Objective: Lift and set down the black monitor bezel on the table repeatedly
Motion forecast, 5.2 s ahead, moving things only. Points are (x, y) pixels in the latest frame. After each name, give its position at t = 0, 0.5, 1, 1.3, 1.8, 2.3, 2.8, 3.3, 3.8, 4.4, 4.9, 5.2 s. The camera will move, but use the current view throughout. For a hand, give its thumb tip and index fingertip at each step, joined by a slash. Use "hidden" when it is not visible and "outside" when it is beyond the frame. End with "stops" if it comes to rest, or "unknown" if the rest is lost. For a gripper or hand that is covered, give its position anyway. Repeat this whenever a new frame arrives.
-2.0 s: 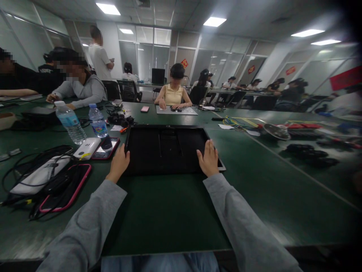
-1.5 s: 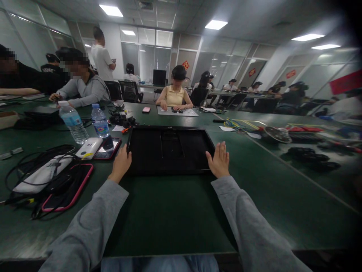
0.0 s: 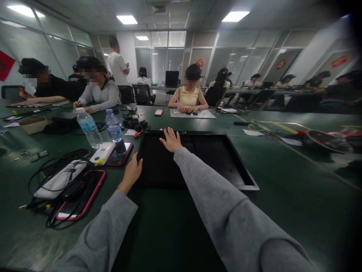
left hand: (141, 159)/(138, 153) (141, 159)/(138, 152) (141, 159)/(138, 152) (141, 159)/(138, 152) (141, 159)/(137, 152) (141, 160)/(138, 152) (142, 158)/(132, 145) (158, 166)/(150, 148) (157, 167)/(156, 155) (155, 166)/(157, 161) (148, 164)/(145, 154) (147, 163)/(144, 152)
right hand: (161, 137)/(165, 129) (216, 139)/(221, 133) (242, 163)/(247, 156) (224, 167)/(230, 152) (196, 170)/(199, 154) (190, 175)/(189, 160) (202, 170)/(199, 159) (230, 168)/(237, 158) (236, 166)/(244, 156) (237, 167)/(243, 160) (238, 169)/(243, 162) (238, 170)/(243, 162)

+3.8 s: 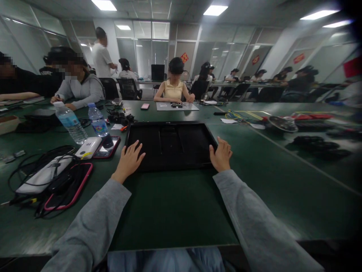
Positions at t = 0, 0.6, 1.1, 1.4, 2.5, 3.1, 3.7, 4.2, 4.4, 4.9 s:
left hand: (143, 154)/(143, 144) (142, 153)/(144, 149) (135, 152)/(132, 145) (134, 151)/(131, 143) (133, 148)/(127, 138) (133, 149)/(128, 139) (135, 150)/(133, 142) (133, 148)/(131, 140) stops
right hand: (211, 147)/(217, 138) (212, 148)/(217, 142) (213, 150)/(217, 144) (213, 150)/(217, 144) (213, 151)/(218, 144) (214, 151)/(217, 144) (214, 151)/(217, 145) (217, 154)/(217, 144) (217, 155)/(217, 144) (215, 160)/(215, 150)

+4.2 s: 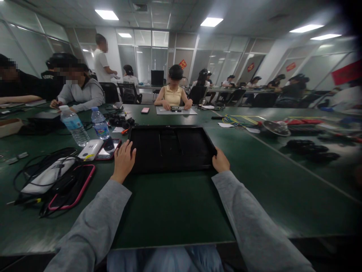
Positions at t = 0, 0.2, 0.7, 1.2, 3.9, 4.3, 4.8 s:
black monitor bezel frame: (171, 149) (171, 149) (168, 149) (165, 149) (185, 141) (179, 140) (179, 136)
black monitor back panel: (171, 150) (171, 150) (168, 150) (165, 150) (262, 148) stops
right hand: (215, 156)/(214, 147) (215, 157)/(214, 147) (213, 162)/(213, 152) (204, 152)/(207, 144) (242, 146)/(248, 139) (224, 142)/(225, 142) (219, 145)/(220, 147)

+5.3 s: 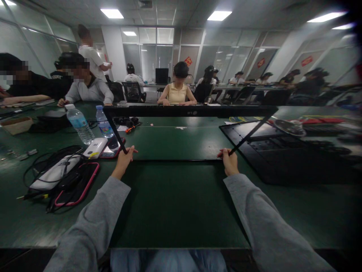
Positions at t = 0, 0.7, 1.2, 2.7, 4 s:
black monitor bezel frame: (184, 136) (182, 134) (174, 147) (175, 152) (176, 144)
left hand: (134, 147)/(136, 153) (134, 147)/(135, 151) (133, 151)/(132, 154) (135, 155)/(133, 153) (133, 151)/(130, 148)
right hand: (224, 147)/(222, 151) (222, 148)/(223, 151) (219, 154)/(220, 152) (220, 157)/(221, 154) (222, 152)/(222, 147)

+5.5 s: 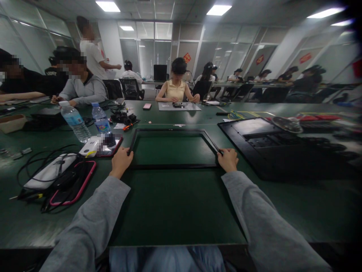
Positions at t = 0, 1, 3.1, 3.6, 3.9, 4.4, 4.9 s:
black monitor bezel frame: (174, 148) (173, 150) (177, 117) (173, 101) (172, 96) (178, 104) (176, 131)
black monitor back panel: (272, 146) (272, 146) hidden hidden hidden (172, 143) (173, 142)
left hand: (132, 151)/(130, 150) (132, 152)/(130, 152) (145, 149)/(143, 148) (139, 145)/(137, 144) (137, 144)/(135, 143) (138, 144)/(135, 142) (148, 153)/(144, 149)

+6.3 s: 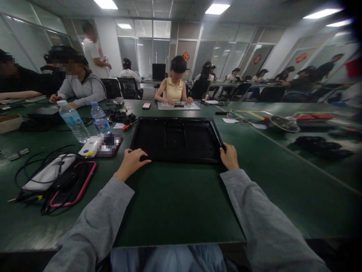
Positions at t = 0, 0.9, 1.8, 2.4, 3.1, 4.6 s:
left hand: (151, 161)/(147, 157) (140, 148)/(138, 144) (131, 147)/(127, 147) (136, 145)/(131, 137) (146, 153)/(142, 140) (146, 153)/(144, 142)
right hand: (221, 148)/(221, 143) (219, 148)/(218, 143) (217, 148)/(217, 144) (219, 146)/(221, 141) (202, 150)/(204, 140) (197, 152)/(205, 136)

